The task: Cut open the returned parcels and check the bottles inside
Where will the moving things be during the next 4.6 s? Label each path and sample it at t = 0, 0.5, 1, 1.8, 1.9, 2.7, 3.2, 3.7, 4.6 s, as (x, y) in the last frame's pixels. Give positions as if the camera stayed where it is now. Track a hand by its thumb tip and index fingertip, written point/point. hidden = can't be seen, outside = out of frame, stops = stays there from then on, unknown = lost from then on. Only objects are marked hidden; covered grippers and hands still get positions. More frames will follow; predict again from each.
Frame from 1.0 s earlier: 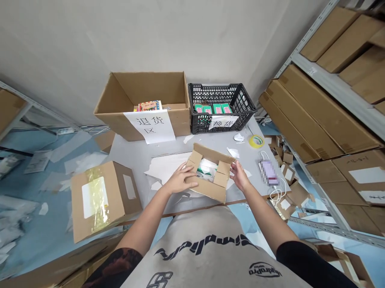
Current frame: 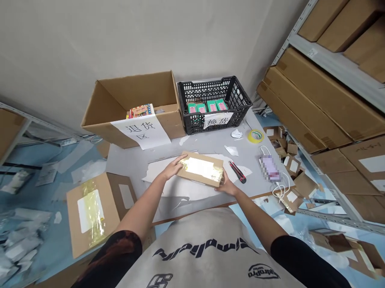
small cardboard parcel: (201, 170) (202, 176) (202, 177) (198, 158) (198, 159) (204, 164) (206, 168) stops
left hand: (183, 164)/(187, 156) (178, 163)/(183, 165) (180, 188)/(176, 171) (184, 155)/(184, 158) (185, 156)/(185, 158) (198, 165)/(192, 151) (199, 169)/(194, 159) (194, 151)/(192, 146) (180, 167)/(190, 158)
right hand: (216, 190)/(221, 166) (224, 171)/(219, 170) (217, 193)/(220, 173) unknown

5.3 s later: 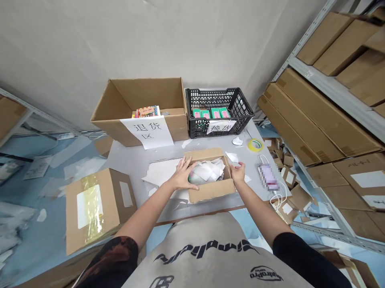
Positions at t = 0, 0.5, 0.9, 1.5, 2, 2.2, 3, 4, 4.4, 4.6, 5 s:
small cardboard parcel: (209, 175) (208, 176) (207, 175) (208, 176) (209, 178) (209, 179) (208, 185) stops
green and pink bottle box: (191, 178) (198, 177) (204, 176) (203, 174) (203, 176) (204, 175) (207, 167) (192, 164) (197, 175) (197, 175) (192, 170)
white packing paper: (208, 170) (207, 171) (202, 167) (206, 163) (205, 164) (203, 164) (207, 186) stops
left hand: (198, 189)/(197, 163) (195, 191)/(197, 164) (197, 182)/(202, 167) (194, 176)/(199, 164) (194, 171)/(199, 165) (196, 170)/(199, 167) (208, 176)/(208, 158) (197, 177)/(190, 155) (199, 184)/(193, 165) (201, 182)/(194, 165) (195, 172)/(183, 163)

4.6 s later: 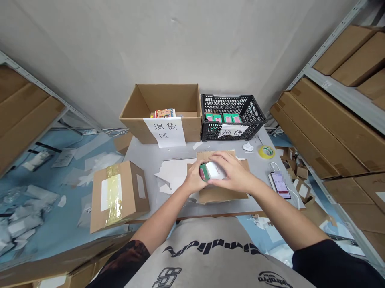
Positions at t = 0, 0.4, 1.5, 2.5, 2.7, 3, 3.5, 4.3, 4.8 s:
green and pink bottle box: (210, 171) (205, 166) (206, 166) (205, 172) (205, 171) (205, 168) (204, 166) (210, 163) (176, 151)
light blue bottle with steel cap: hidden hidden hidden (212, 171) (211, 170) (211, 166) (210, 165) (242, 158) (231, 156)
left hand: (212, 179)/(206, 163) (207, 170)/(197, 160) (209, 173)/(200, 159) (209, 176)/(201, 163) (208, 176)/(200, 163) (211, 174)/(200, 161) (208, 172)/(198, 161) (209, 169)/(203, 156) (183, 154)/(171, 148)
right hand: (211, 182)/(208, 159) (207, 175)/(205, 157) (216, 163)/(217, 164) (212, 181)/(204, 154) (210, 179)/(206, 154) (210, 174)/(213, 164) (210, 174)/(209, 160) (255, 163)/(272, 135) (241, 135)/(237, 135)

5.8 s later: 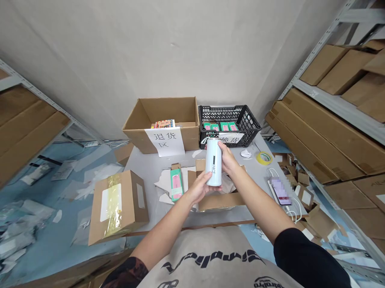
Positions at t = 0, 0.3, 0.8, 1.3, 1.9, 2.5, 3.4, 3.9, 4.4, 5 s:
green and pink bottle box: (176, 182) (176, 182) (176, 182) (176, 182) (176, 182) (176, 182) (176, 182) (177, 184) (183, 163) (210, 166)
light blue bottle with steel cap: (214, 162) (216, 167) (216, 168) (217, 169) (213, 169) (217, 171) (216, 170) (221, 171) (226, 167) (301, 164)
left hand: (212, 173)/(217, 172) (220, 179)/(214, 170) (220, 180)/(212, 171) (221, 183)/(211, 171) (217, 183)/(208, 171) (213, 168)/(219, 172) (213, 183)/(208, 172) (184, 184)/(171, 179) (183, 176)/(176, 162) (208, 180)/(205, 161)
right hand: (219, 143)/(213, 144) (212, 152)/(217, 148) (216, 156)/(216, 154) (219, 157)/(222, 155) (212, 176)/(217, 160) (219, 156)/(217, 160) (214, 174)/(219, 162) (220, 172)/(226, 159) (226, 173)/(232, 158) (317, 174)/(303, 144)

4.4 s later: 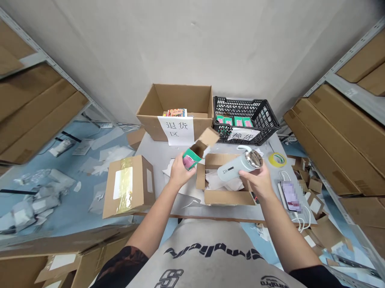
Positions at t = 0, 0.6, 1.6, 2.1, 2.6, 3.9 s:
green and pink bottle box: (194, 155) (222, 162) (226, 158) (232, 160) (225, 154) (224, 158)
light blue bottle with steel cap: (239, 166) (347, 177) (295, 171) (268, 158) (237, 144) (231, 153)
left hand: (192, 168)/(186, 154) (218, 176)/(217, 156) (220, 168)/(220, 154) (225, 173)/(224, 154) (226, 167)/(219, 151) (221, 168)/(214, 154)
right hand: (239, 172)/(247, 156) (373, 193)/(351, 153) (292, 181)/(326, 163) (265, 167)/(303, 146) (236, 146)/(247, 128) (241, 156)/(238, 151)

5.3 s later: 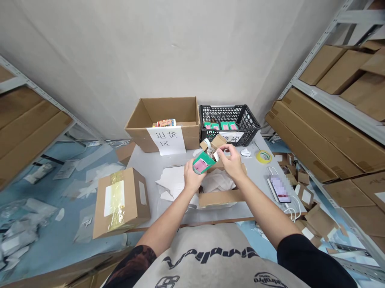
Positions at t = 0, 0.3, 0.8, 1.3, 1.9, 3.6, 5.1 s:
green and pink bottle box: (205, 162) (207, 163) (207, 164) (211, 159) (207, 158) (213, 158) (234, 113)
left hand: (204, 170)/(197, 160) (206, 171)/(199, 160) (211, 174)/(203, 159) (207, 171)/(201, 157) (205, 170)/(197, 158) (213, 175)/(206, 159) (234, 118)/(229, 114)
right hand: (220, 150)/(220, 149) (213, 151)/(213, 148) (219, 154)/(213, 154) (218, 152)/(215, 153) (216, 154)/(214, 151) (223, 151)/(225, 142) (236, 118)/(237, 114)

